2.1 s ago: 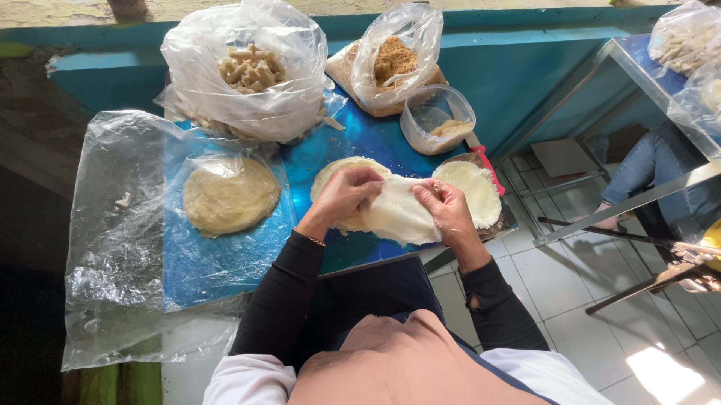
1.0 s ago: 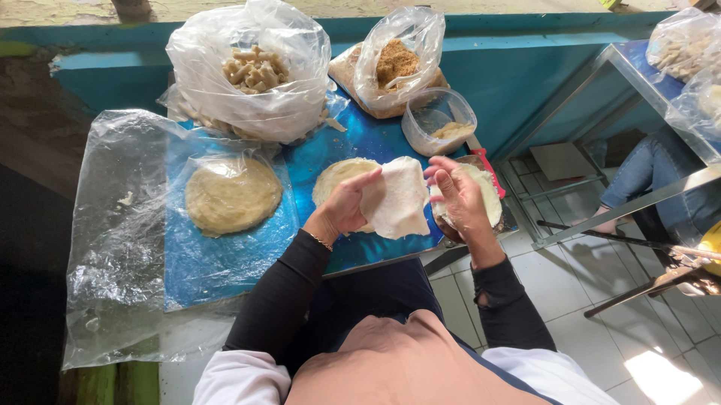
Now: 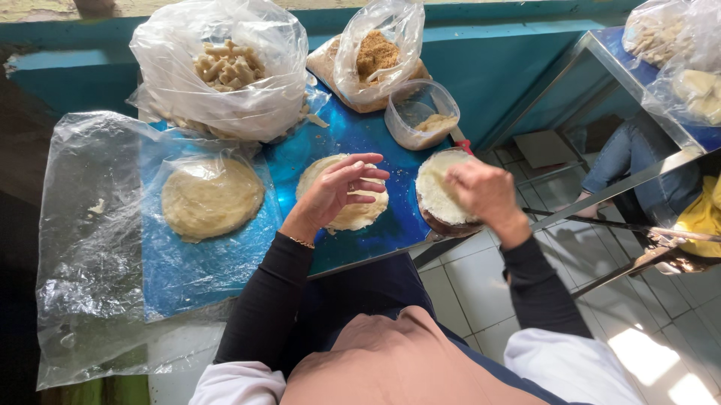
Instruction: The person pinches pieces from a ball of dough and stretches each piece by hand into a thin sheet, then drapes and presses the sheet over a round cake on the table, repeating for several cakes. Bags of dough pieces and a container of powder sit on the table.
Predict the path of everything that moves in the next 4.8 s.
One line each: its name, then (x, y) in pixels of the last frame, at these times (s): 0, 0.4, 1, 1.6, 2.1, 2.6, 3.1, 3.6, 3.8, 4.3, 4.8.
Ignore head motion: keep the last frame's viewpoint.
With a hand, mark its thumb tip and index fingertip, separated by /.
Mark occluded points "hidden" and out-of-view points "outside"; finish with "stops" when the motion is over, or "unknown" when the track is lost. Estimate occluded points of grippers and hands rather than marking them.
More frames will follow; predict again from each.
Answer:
left hand: (359, 162)/(379, 158) (354, 161)/(374, 156) (312, 156)/(321, 150) (315, 185)/(312, 178) (319, 207)/(309, 200) (325, 214)/(312, 201) (324, 212)/(313, 200) (332, 207)/(333, 200) (346, 192)/(339, 191) (337, 184)/(337, 184) (330, 190)/(318, 181)
right hand: (446, 176)/(450, 174) (436, 196)/(438, 190) (434, 201)/(441, 191) (367, 227)/(369, 215) (339, 219)/(346, 212) (337, 223)/(341, 213) (340, 217)/(344, 213) (347, 199)/(349, 196) (346, 210)/(352, 192) (342, 202)/(351, 186) (346, 185)/(352, 180)

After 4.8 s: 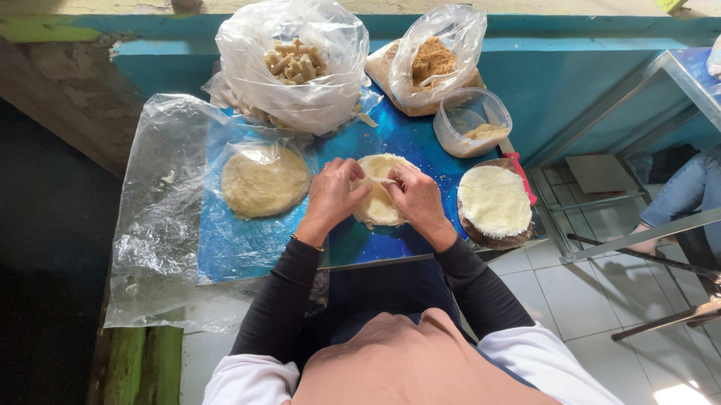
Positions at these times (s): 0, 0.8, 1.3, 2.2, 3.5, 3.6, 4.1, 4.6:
thin round pastry sheet: (380, 178) (384, 177) (386, 185) (386, 186) (435, 170) (437, 169) (462, 165) (536, 149)
left hand: (369, 186)/(359, 176) (373, 180)/(372, 168) (368, 174)/(364, 170) (369, 163)/(364, 164) (364, 164)/(361, 164) (363, 163)/(360, 163) stops
right hand: (385, 183)/(391, 179) (389, 177)/(393, 171) (404, 172)/(409, 173) (396, 159)/(401, 157) (447, 139)/(451, 140) (451, 138)/(455, 137) (478, 133)/(483, 133) (554, 112)/(546, 118)

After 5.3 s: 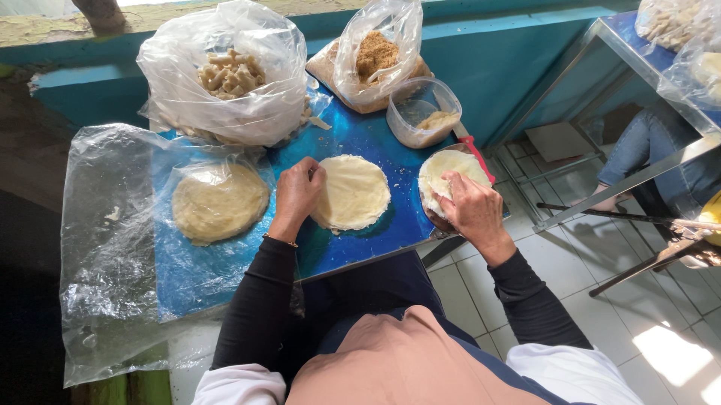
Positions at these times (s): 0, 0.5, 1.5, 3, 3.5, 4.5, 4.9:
thin round pastry sheet: (452, 181) (453, 182) (454, 186) (392, 226) (431, 210) (456, 183) (459, 185)
left hand: (321, 169)/(318, 169) (324, 168)/(320, 170) (326, 166)/(323, 168) (356, 179)/(365, 184) (412, 229)/(423, 203) (423, 175)/(419, 167) (406, 175)/(398, 165)
right hand: (435, 194)/(446, 175) (421, 201)/(439, 184) (466, 214)/(480, 210) (419, 229)/(402, 216) (438, 184)/(435, 184) (475, 169)/(481, 168) (483, 170)/(493, 161)

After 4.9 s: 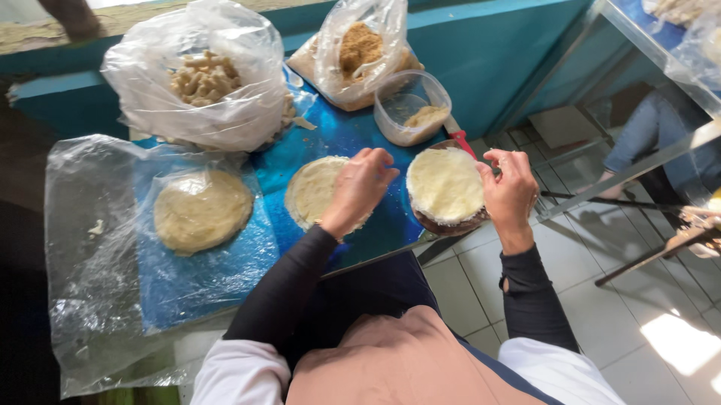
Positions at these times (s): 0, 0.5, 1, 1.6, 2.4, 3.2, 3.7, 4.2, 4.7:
thin round pastry sheet: (321, 194) (321, 194) (326, 195) (325, 192) (324, 192) (330, 189) (334, 187) (334, 186) (341, 179)
left hand: (397, 174)/(388, 163) (342, 230)/(340, 214) (347, 220)/(344, 214) (358, 215)/(351, 210) (356, 210)/(350, 208) (352, 205)/(351, 206) (348, 192)/(348, 190) (343, 200)/(339, 193) (345, 162)/(343, 156)
right hand: (477, 165)/(487, 156) (371, 216)/(371, 210) (367, 219)/(369, 212) (363, 209)/(368, 203) (360, 203)/(364, 197) (364, 216)/(362, 210) (372, 230)/(367, 223) (351, 191)/(357, 183) (356, 239)/(345, 225)

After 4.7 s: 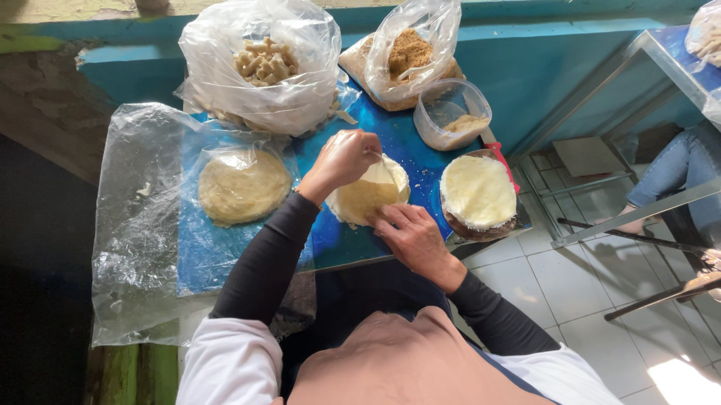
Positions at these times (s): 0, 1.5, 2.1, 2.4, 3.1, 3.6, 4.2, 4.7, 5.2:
thin round pastry sheet: (375, 172) (481, 217) (483, 181) (483, 185) (479, 190) stops
thin round pastry sheet: (366, 199) (366, 199) (366, 199) (366, 199) (366, 199) (366, 199) (366, 199) (364, 189) (365, 177)
left hand: (377, 159)/(375, 153) (448, 195)/(448, 195) (441, 192)/(446, 192) (439, 200)/(448, 200) (353, 179)/(358, 171) (380, 223)/(381, 206) (357, 188)/(352, 175) (352, 184)/(346, 177) (368, 186)/(364, 183)
right hand: (379, 234)/(370, 218) (498, 198)/(494, 191) (488, 220)/(479, 205) (493, 228)/(478, 208) (446, 221)/(441, 209) (397, 219)/(395, 208) (392, 212)/(393, 202) (389, 199)/(391, 195) (374, 201)/(377, 181)

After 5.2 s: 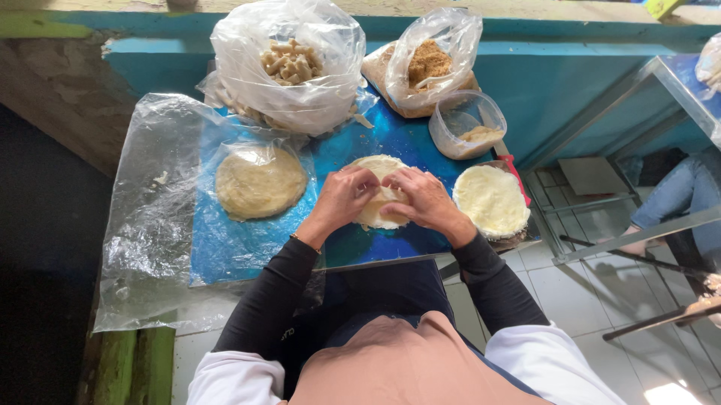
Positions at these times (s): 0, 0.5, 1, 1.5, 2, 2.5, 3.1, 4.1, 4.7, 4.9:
thin round pastry sheet: (381, 179) (381, 175) (378, 165) (376, 161) (387, 127) (494, 145) (480, 193) (484, 198) (492, 201) (492, 201)
left hand: (379, 189)/(375, 186) (375, 194)/(371, 172) (361, 161)/(368, 154) (372, 186)/(357, 137) (371, 186)/(353, 137) (360, 182)/(354, 159) (363, 170)/(356, 156) (453, 223)/(460, 219) (376, 214)/(374, 198) (377, 222)/(377, 199)
right hand: (384, 204)/(388, 185) (385, 174)/(386, 165) (375, 173)/(380, 158) (369, 155)/(374, 143) (376, 113)/(379, 95) (495, 131)/(498, 126) (465, 205)/(473, 202) (506, 242)/(499, 226) (396, 210)/(394, 199) (400, 214)/(399, 199)

